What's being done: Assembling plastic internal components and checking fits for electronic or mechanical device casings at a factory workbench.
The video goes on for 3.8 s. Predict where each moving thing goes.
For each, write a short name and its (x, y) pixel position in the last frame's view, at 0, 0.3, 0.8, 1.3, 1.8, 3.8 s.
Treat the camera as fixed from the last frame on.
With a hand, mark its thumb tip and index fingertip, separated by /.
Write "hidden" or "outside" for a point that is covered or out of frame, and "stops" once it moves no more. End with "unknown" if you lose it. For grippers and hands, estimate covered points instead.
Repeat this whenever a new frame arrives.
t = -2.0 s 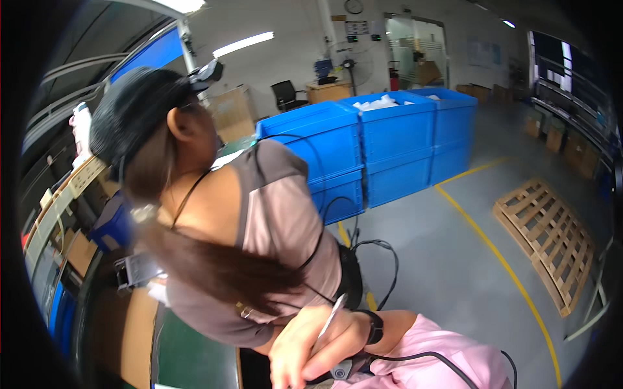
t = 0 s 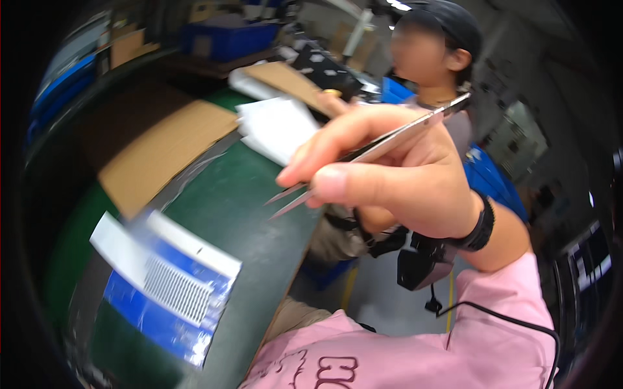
metal tweezers: (375, 151) (221, 219) (168, 216) (173, 213) (160, 241) (166, 223)
black plastic casing: hidden (101, 345) (98, 304) (121, 307) (120, 301) (107, 310)
left hand: (102, 368)/(78, 343) (89, 361)/(84, 342) (80, 322)/(82, 300) (102, 321)/(107, 302) (106, 321)/(102, 302) (96, 334)/(94, 312)
right hand: (326, 174)/(307, 166) (206, 224)/(201, 231) (155, 235)/(157, 227) (160, 233)/(162, 223) (154, 262)/(152, 246) (157, 237)/(156, 230)

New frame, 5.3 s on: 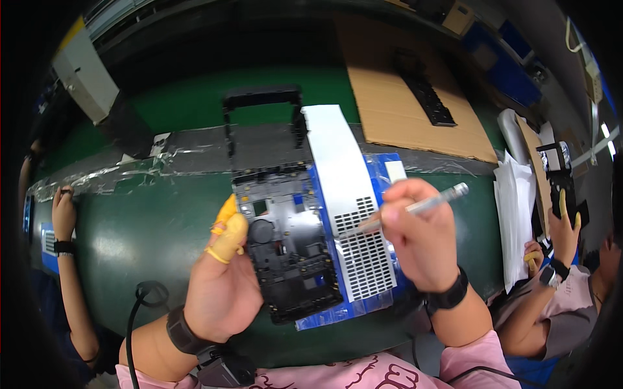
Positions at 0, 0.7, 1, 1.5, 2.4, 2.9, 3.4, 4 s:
metal tweezers: (404, 211) (385, 260) (383, 261) (382, 261) (447, 198) (440, 192) (414, 186) (421, 188)
black plastic casing: (280, 216) (308, 226) (308, 226) (307, 229) (299, 62) (195, 86) stops
black plastic casing: (426, 89) (426, 89) (426, 89) (426, 89) (426, 89) (422, 86) (393, 108) (289, 190)
left hand: (243, 211)/(271, 187) (266, 231)/(286, 199) (264, 231)/(283, 200) (270, 237)/(286, 199) (259, 48)/(259, 54) (389, 82)/(372, 75) (249, 123)/(258, 116) (228, 195)/(243, 174)
right hand: (390, 216)/(390, 195) (364, 259)/(368, 235) (366, 269)/(364, 241) (362, 268)/(359, 241) (436, 190)/(432, 187) (421, 184)/(420, 177) (389, 190)/(391, 182) (393, 193)/(394, 183)

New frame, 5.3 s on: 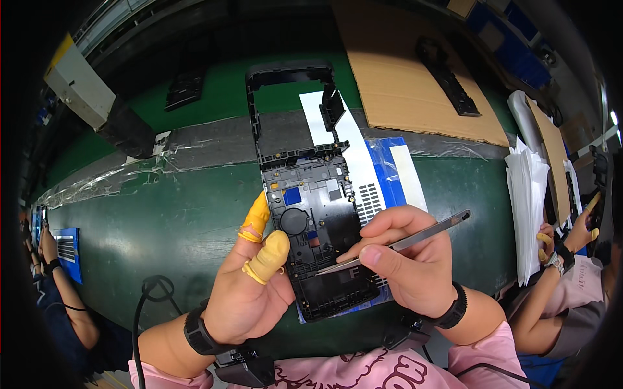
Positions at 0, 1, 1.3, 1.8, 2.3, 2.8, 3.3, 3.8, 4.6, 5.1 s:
metal tweezers: hidden (426, 170) (411, 174) (429, 178) (406, 227) (402, 234) (393, 230) (403, 207) (472, 147) (464, 154)
black plastic casing: hidden (277, 180) (230, 171) (280, 183) (333, 208) (322, 213) (312, 218) (295, 212) hidden hidden
black plastic casing: (449, 80) (449, 80) (449, 80) (449, 80) (449, 80) (449, 80) (449, 80) (449, 80) (449, 80) (406, 83)

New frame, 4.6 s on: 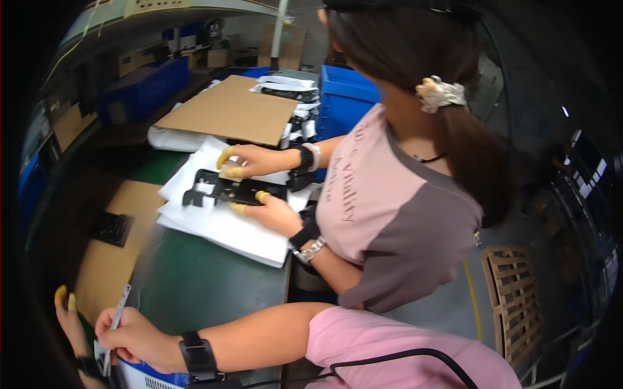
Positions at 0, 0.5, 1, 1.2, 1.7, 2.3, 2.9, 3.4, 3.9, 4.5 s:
metal tweezers: (117, 319) (124, 324) (131, 329) (134, 330) (134, 325) (137, 369) (142, 374) outside outside outside
black plastic casing: (105, 228) (93, 292) (100, 369) hidden hidden hidden hidden outside stops
left hand: (68, 297)/(61, 287) (159, 213)/(160, 216) unknown

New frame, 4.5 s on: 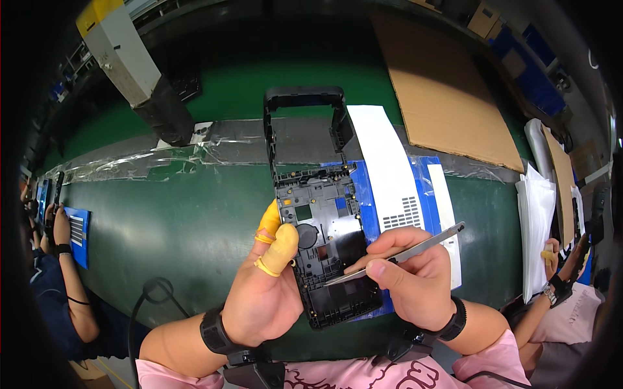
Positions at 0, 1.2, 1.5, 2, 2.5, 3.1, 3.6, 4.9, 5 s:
metal tweezers: (394, 258) (443, 200) (440, 229) (404, 247) (402, 247) (401, 248) (397, 252) (488, 195) (489, 196)
black plastic casing: (321, 219) (339, 194) (341, 212) (338, 221) (335, 223) (344, 226) (366, 238) (404, 65) (404, 65)
black plastic casing: (594, 222) (594, 222) (594, 222) (594, 222) (594, 222) (594, 222) (594, 222) (461, 90) (465, 89)
left hand: (294, 225)/(306, 192) (265, 212)/(288, 180) (280, 217)/(310, 190) (284, 229)/(313, 201) (291, 235)/(315, 204) (291, 237)/(321, 206) (322, 265)/(312, 218) (450, 87)/(441, 81) (450, 81)/(445, 78)
right hand: (374, 268)/(372, 247) (421, 203)/(421, 190) (417, 237)/(418, 216) (383, 256)/(381, 233) (378, 259)/(375, 234) (376, 259)/(373, 234) (366, 260)/(367, 244) (475, 194)/(473, 191) (475, 195)/(471, 193)

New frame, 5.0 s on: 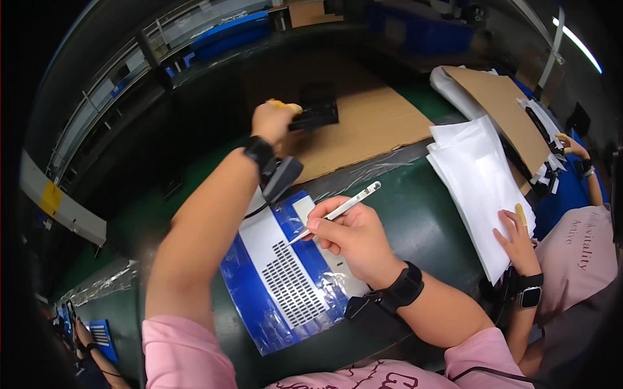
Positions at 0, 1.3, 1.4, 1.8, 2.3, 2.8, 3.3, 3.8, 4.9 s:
metal tweezers: (336, 213) (308, 227) (302, 230) (252, 286) (254, 289) (251, 287) (290, 231) (295, 233) (245, 275)
black plastic casing: (310, 109) (189, 271) (188, 273) (192, 281) (188, 284) (188, 282) (151, 270) (167, 270) (202, 286)
left hand: (294, 111)/(290, 111) (167, 286)/(185, 272) (171, 287)/(186, 272) (185, 289)/(202, 274) (185, 291)/(203, 274) (220, 320)/(200, 276) (164, 317)/(155, 265) (151, 294)/(154, 272) (211, 331)/(202, 272)
right hand: (310, 224)/(310, 221) (287, 242)/(287, 228) (285, 243)/(285, 229) (238, 298)/(236, 281) (243, 298)/(239, 280) (241, 299)/(238, 281) (282, 235)/(286, 227) (281, 244)/(280, 236) (230, 288)/(226, 266)

